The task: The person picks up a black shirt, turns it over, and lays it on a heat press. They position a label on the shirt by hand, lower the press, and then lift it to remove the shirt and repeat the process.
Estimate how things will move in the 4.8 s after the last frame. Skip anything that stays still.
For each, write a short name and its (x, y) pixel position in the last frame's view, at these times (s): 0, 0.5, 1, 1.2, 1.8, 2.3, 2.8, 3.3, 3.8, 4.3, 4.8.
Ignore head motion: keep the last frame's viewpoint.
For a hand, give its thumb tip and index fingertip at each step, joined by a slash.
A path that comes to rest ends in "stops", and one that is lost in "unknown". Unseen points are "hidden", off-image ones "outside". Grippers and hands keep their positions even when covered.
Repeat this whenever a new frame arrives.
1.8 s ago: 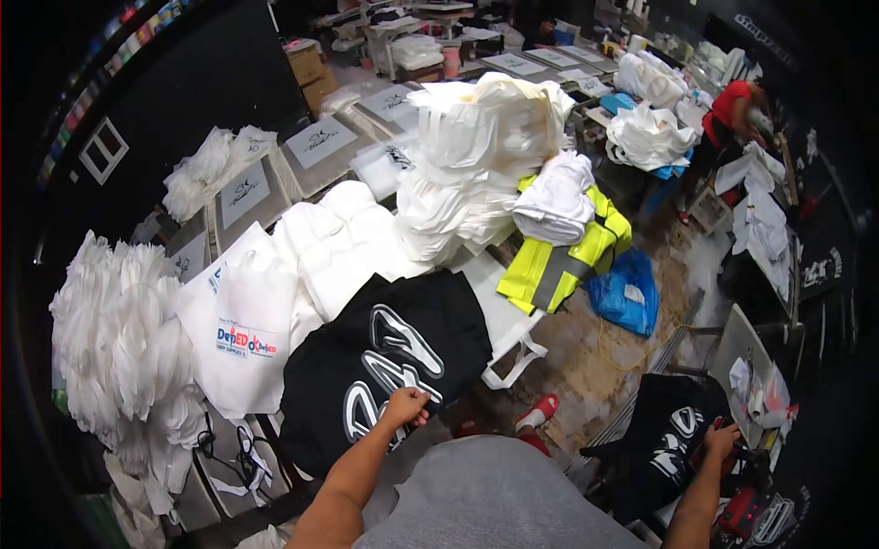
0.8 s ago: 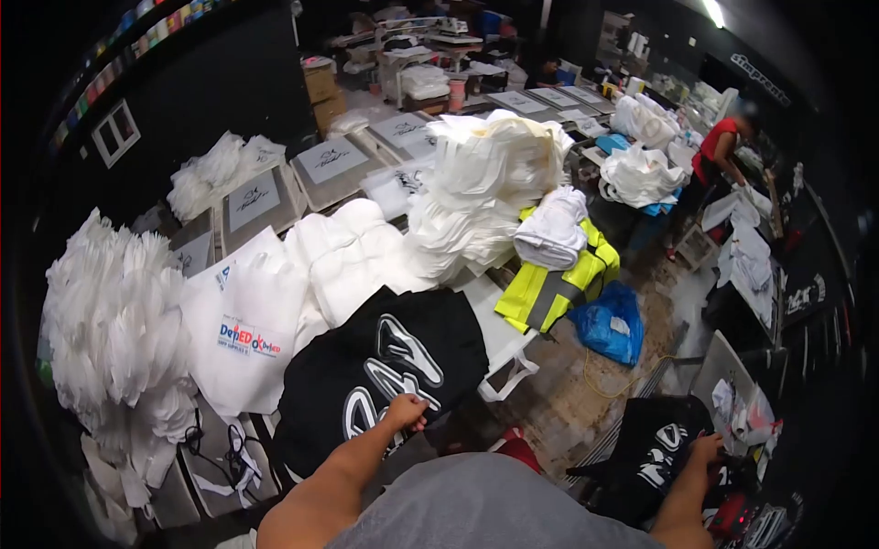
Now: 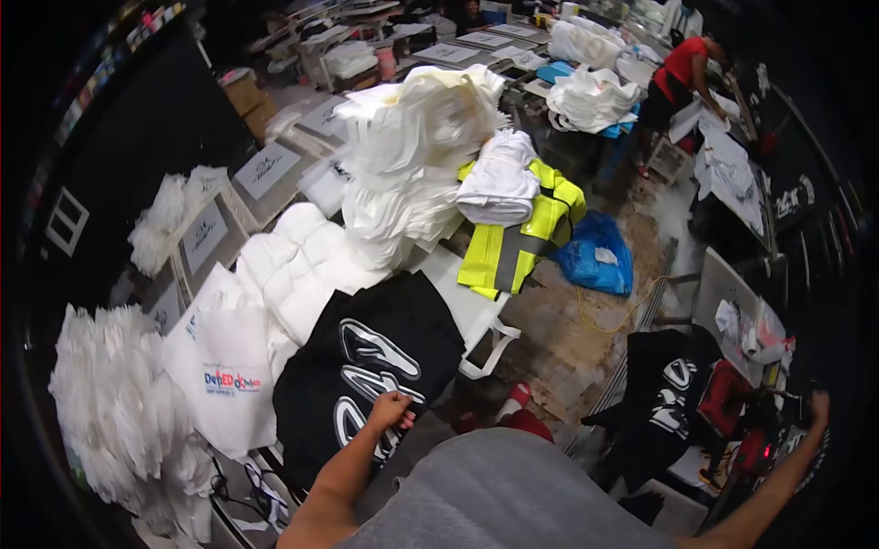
red swing-away heat press head: (724, 398) (728, 437) (728, 480) (727, 495) stops

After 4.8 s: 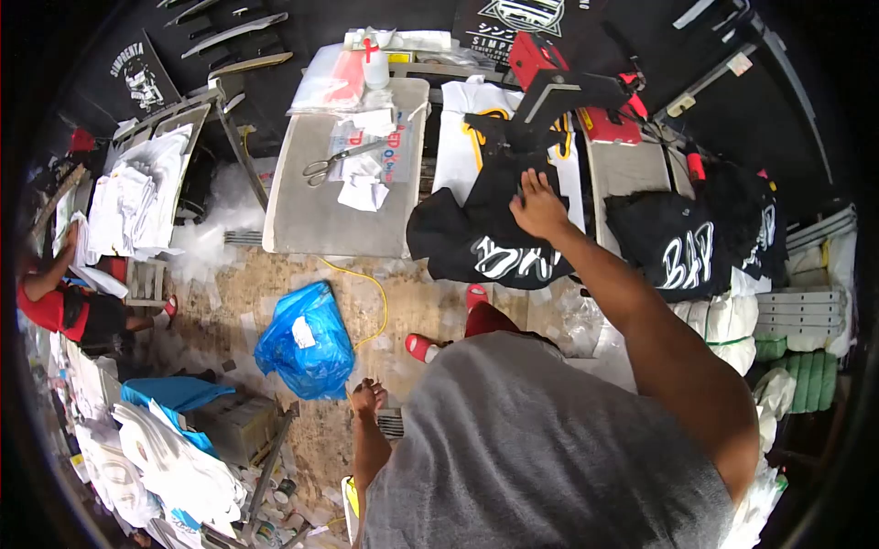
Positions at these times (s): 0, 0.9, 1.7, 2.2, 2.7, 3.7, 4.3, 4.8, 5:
red swing-away heat press head: (610, 125) (610, 125) (610, 125) (610, 125) (614, 146) (515, 179) (520, 183) (516, 192) (516, 189)
left hand: (363, 374)/(374, 377) (372, 399)/(383, 401) (398, 351)/(403, 355) (409, 362)/(413, 364) (403, 376)/(408, 378) (336, 425)/(333, 419) (339, 475)/(336, 472) (338, 475)/(335, 471) unknown
right hand: (516, 203)/(526, 175) (622, 233)/(624, 228) (537, 175)/(540, 170) (656, 83)/(641, 76) (618, 34)/(610, 38) (525, 248)/(516, 209) (525, 258)/(525, 218) (524, 270)/(524, 238) unknown

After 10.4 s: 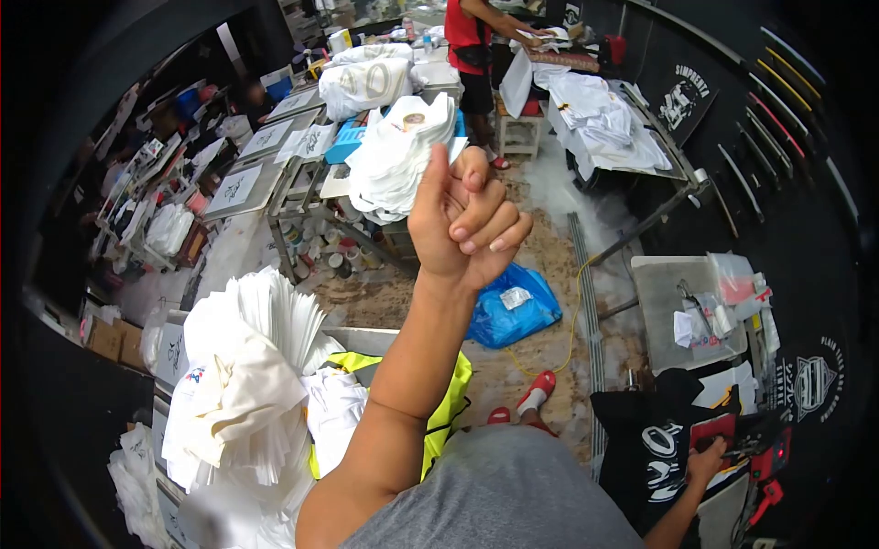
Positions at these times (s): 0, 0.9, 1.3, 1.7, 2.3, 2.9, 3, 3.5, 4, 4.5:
black BAD print T-shirt: (648, 450) (648, 450) (648, 450) (653, 452) (657, 446) (611, 478) (618, 478) (662, 508) (720, 468) (769, 465)
red swing-away heat press head: (711, 432) (711, 449) (711, 487) (762, 477) stops
left hand: (435, 144)/(461, 182) (577, 330)/(573, 339) (672, 370)/(666, 373) (727, 404)/(717, 405) (733, 411)/(732, 409) (682, 441)/(689, 438) (684, 431)/(692, 429) (671, 506)/(684, 499) (812, 383)/(805, 372) unknown
right hand: (695, 450)/(717, 434) (816, 401)/(823, 406) (801, 426)/(812, 420) (786, 465)/(792, 468) (721, 465)/(730, 466) (670, 510)/(682, 506) (683, 518)/(695, 513) (724, 539)/(737, 532) (758, 531)/(770, 523) unknown

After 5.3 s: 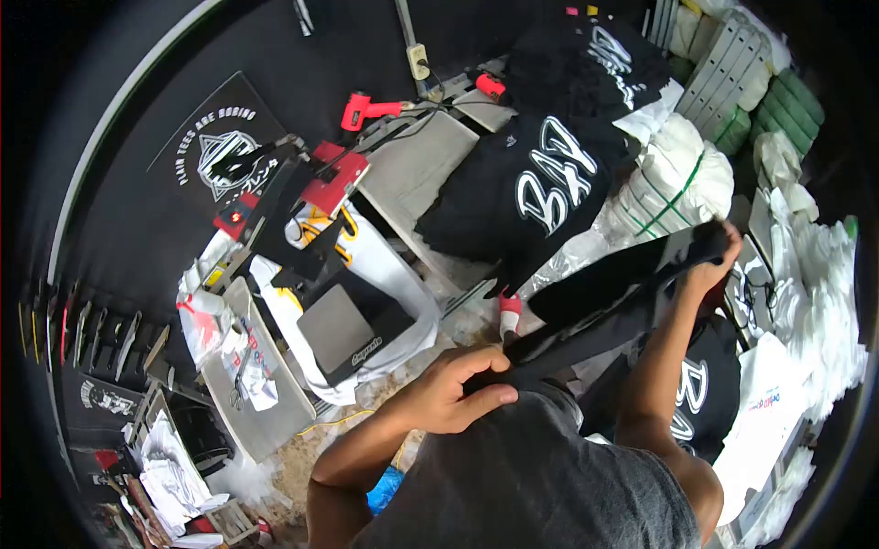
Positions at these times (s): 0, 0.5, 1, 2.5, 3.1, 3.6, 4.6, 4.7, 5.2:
black BAD print T-shirt: (618, 295) (549, 181) (534, 182) stops
black BAD print T-shirt: (689, 391) (689, 391) (689, 391) (679, 408) (607, 306) (574, 270) (429, 397) (427, 401) (397, 401)
left hand: (512, 391)/(501, 376) (455, 156)/(448, 151) (431, 194)/(428, 194) (526, 224)/(523, 224) (587, 285)/(580, 280) (541, 301)/(537, 293) (337, 463)/(330, 460) (324, 463)/(318, 460) (287, 462)/(280, 457)
right hand: (712, 225)/(718, 221) (556, 90)/(562, 85) (599, 243)/(598, 243) (714, 407)/(718, 412) (643, 270)/(643, 271) (603, 249)/(596, 246) (504, 302)/(491, 297) (497, 312)/(485, 309) (473, 317)/(470, 311)

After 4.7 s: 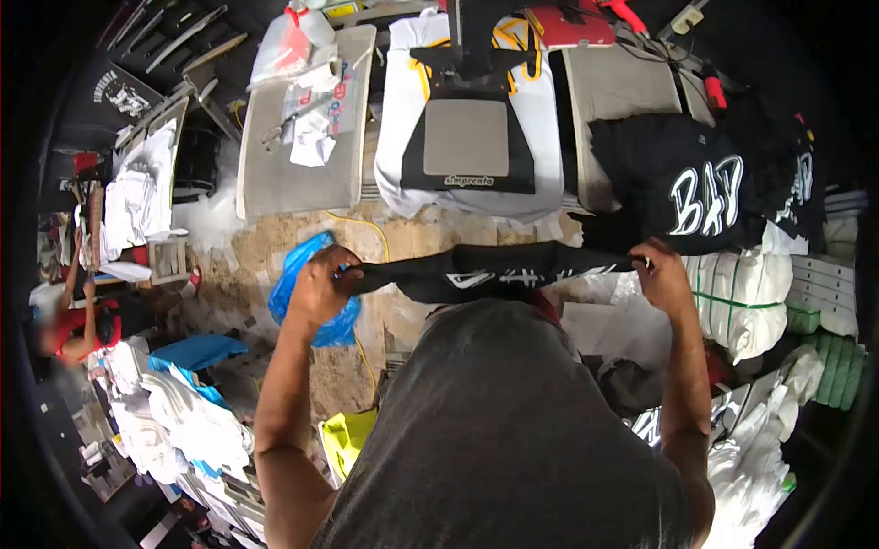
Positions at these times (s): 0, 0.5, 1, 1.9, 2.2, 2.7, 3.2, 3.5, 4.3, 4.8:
black BAD print T-shirt: (492, 272) (465, 236) (469, 120) (456, 172) (459, 158) (462, 122) (464, 131) (464, 134) (462, 163) (465, 152)
left hand: (354, 267)/(351, 260) (312, 242)/(308, 231) (372, 126)/(382, 108) (382, 187)/(383, 177) (388, 112)/(387, 106) (387, 110)/(387, 105) (412, 93)/(410, 98) (414, 104)/(418, 97) (435, 216)/(441, 185) (440, 120)/(433, 91)
right hand: (639, 261)/(635, 249) (634, 250)/(634, 243) (562, 118)/(562, 107) (547, 192)/(549, 185) (544, 116)/(547, 115) (544, 114)/(548, 110) (516, 95)/(520, 98) (519, 109)/(518, 105) (491, 178)/(492, 169) (497, 233)/(494, 227)

